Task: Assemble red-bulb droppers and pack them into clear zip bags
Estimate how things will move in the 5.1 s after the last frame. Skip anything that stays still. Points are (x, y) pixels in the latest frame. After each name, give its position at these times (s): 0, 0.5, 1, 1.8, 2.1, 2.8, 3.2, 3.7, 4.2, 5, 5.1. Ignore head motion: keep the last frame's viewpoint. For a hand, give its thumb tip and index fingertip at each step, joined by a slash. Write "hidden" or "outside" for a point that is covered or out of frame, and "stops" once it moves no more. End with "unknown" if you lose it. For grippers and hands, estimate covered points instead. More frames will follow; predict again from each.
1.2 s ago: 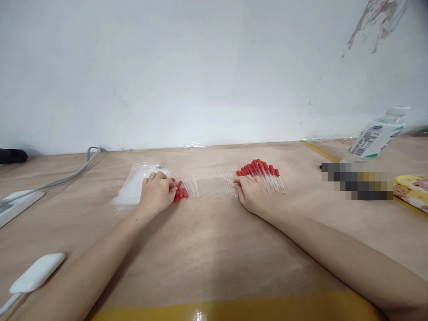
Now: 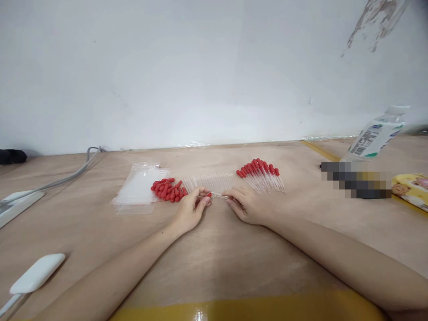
red rubber bulb: (208, 194) (211, 203) (210, 205) (209, 207) (209, 208) (249, 163) hidden hidden hidden hidden hidden
clear dropper tube: (220, 195) (222, 203) (224, 203) (223, 205) (221, 206) (256, 171) hidden hidden hidden hidden hidden
clear dropper tube: hidden hidden hidden hidden hidden hidden hidden hidden (233, 172) (225, 195) (224, 196)
left hand: (210, 198)/(210, 194) (212, 203)/(215, 205) (215, 206)/(217, 205) (216, 209)/(215, 210) (216, 210)/(216, 209) (218, 218)/(225, 213) (218, 218)/(226, 212) (214, 211)/(219, 206) (188, 192)/(183, 194) (216, 208)/(220, 207) (214, 203)/(216, 203)
right hand: (230, 201)/(221, 197) (227, 204)/(228, 206) (231, 203)/(228, 203) (229, 202)/(228, 205) (224, 205)/(226, 211) (257, 171)/(260, 178) (249, 172)/(258, 182) (237, 181)/(241, 187) (239, 180)/(239, 183) (235, 197)/(228, 197) (234, 199)/(229, 199)

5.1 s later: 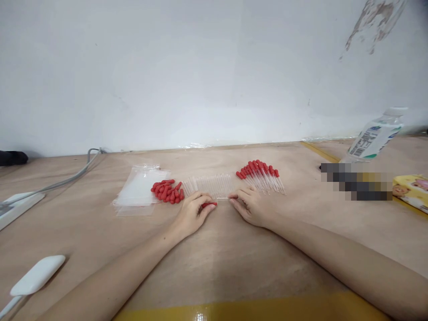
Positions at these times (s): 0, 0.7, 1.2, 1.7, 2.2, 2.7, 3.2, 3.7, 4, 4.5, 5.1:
red rubber bulb: (211, 204) (210, 203) (210, 204) (209, 208) (209, 210) (241, 164) (241, 168) hidden hidden hidden hidden
clear dropper tube: (224, 198) (223, 203) (223, 203) (223, 207) (221, 209) (249, 172) hidden hidden hidden hidden hidden
clear dropper tube: hidden hidden hidden hidden hidden hidden hidden hidden (231, 177) (235, 188) (223, 201)
left hand: (214, 205)/(216, 204) (213, 204)/(215, 204) (215, 206)/(216, 205) (216, 210)/(217, 210) (217, 212)/(219, 210) (217, 220)/(222, 207) (218, 223)/(226, 212) (190, 191)/(185, 192) (188, 192)/(183, 195) (208, 210)/(210, 209) (213, 202)/(214, 202)
right hand: (233, 200)/(229, 201) (229, 205)/(226, 207) (229, 203)/(225, 204) (228, 207)/(226, 209) (221, 207)/(226, 217) (250, 174)/(253, 182) (242, 178)/(249, 184) (234, 182)/(236, 185) (235, 180)/(237, 182) (241, 192)/(235, 190) (231, 205)/(229, 205)

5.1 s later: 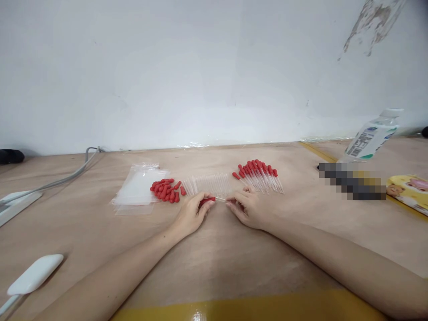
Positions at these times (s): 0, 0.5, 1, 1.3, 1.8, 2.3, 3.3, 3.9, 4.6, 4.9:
red rubber bulb: (210, 199) (210, 203) (210, 202) (208, 203) (209, 209) (223, 185) hidden hidden hidden hidden
clear dropper tube: (222, 200) (222, 204) (222, 201) (222, 203) (222, 208) (236, 189) hidden hidden hidden hidden
red rubber bulb: hidden hidden hidden hidden hidden hidden hidden hidden (187, 183) (208, 204)
clear dropper tube: hidden hidden hidden hidden hidden hidden hidden hidden (234, 183) (228, 190)
left hand: (212, 201)/(213, 201) (213, 205)/(215, 205) (214, 205)/(214, 201) (213, 205)/(215, 203) (216, 212)/(217, 212) (212, 209)/(213, 191) (216, 215)/(223, 210) (199, 196)/(197, 195) (186, 188)/(184, 188) (204, 207)/(206, 207)
right hand: (230, 204)/(228, 204) (228, 204)/(223, 205) (228, 203)/(224, 202) (228, 203)/(226, 204) (224, 208)/(223, 212) (238, 189)/(236, 193) (232, 178)/(239, 184) (228, 180)/(231, 184) (238, 188)/(239, 190) (235, 194)/(229, 192)

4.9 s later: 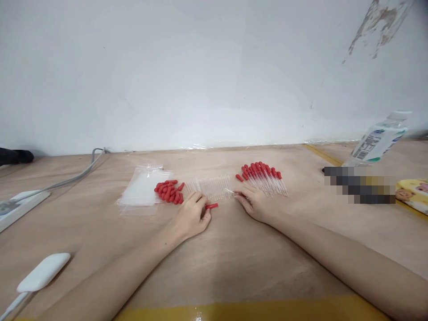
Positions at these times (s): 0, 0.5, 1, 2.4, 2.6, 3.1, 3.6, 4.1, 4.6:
red rubber bulb: (212, 206) (213, 201) (214, 204) (213, 212) (213, 206) (248, 166) hidden hidden hidden
clear dropper tube: (231, 192) (226, 199) (226, 204) (225, 210) (226, 205) (256, 175) hidden hidden hidden
left hand: (208, 209)/(210, 209) (215, 202)/(216, 201) (217, 204)/(219, 206) (220, 213)/(222, 212) (217, 209)/(218, 199) (219, 222)/(226, 215) (213, 215)/(218, 209) (175, 178)/(167, 182) (175, 183)/(168, 186)
right hand: (238, 196)/(233, 194) (234, 203)/(231, 203) (232, 205)/(226, 206) (229, 210)/(227, 213) (232, 205)/(231, 210) (255, 175)/(259, 183) (233, 183)/(237, 186) (233, 184)/(235, 186) (245, 186)/(246, 189)

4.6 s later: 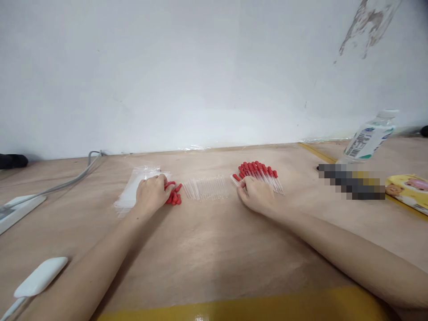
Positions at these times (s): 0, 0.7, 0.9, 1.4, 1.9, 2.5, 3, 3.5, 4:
red rubber bulb: (169, 185) (204, 208) (201, 209) (208, 202) (209, 205) (210, 208) (211, 207) (210, 209) (236, 167)
clear dropper tube: (235, 182) (233, 191) (228, 195) (222, 203) (221, 206) (223, 207) (224, 206) (222, 207) (244, 177)
left hand: (172, 184)/(166, 187) (211, 208)/(208, 203) (209, 210)/(209, 208) (212, 205)/(212, 204) (212, 206)/(213, 207) (215, 211)/(215, 209) (214, 210)/(216, 208) stops
right hand: (241, 186)/(243, 189) (239, 194)/(233, 191) (237, 197)/(233, 197) (231, 206)/(227, 205) (229, 208)/(223, 208) (230, 207)/(226, 207) (230, 205)/(229, 208) (224, 206)/(228, 213) (244, 178)/(247, 187)

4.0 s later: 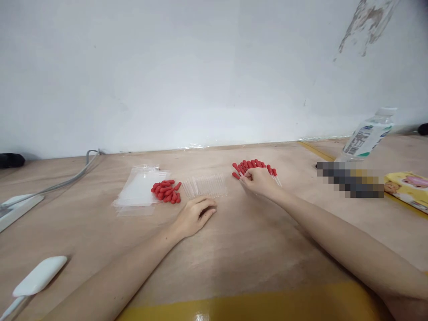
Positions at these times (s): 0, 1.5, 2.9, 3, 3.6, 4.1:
left hand: (214, 209)/(218, 207) (203, 196)/(202, 197) (209, 205)/(211, 203) (209, 204)/(209, 204) (211, 208)/(210, 212) (213, 212)/(212, 213)
right hand: (243, 177)/(246, 185) (228, 180)/(230, 182) (227, 205)/(222, 204) (226, 206)/(220, 206) (229, 206)/(220, 207) (226, 207)/(223, 210)

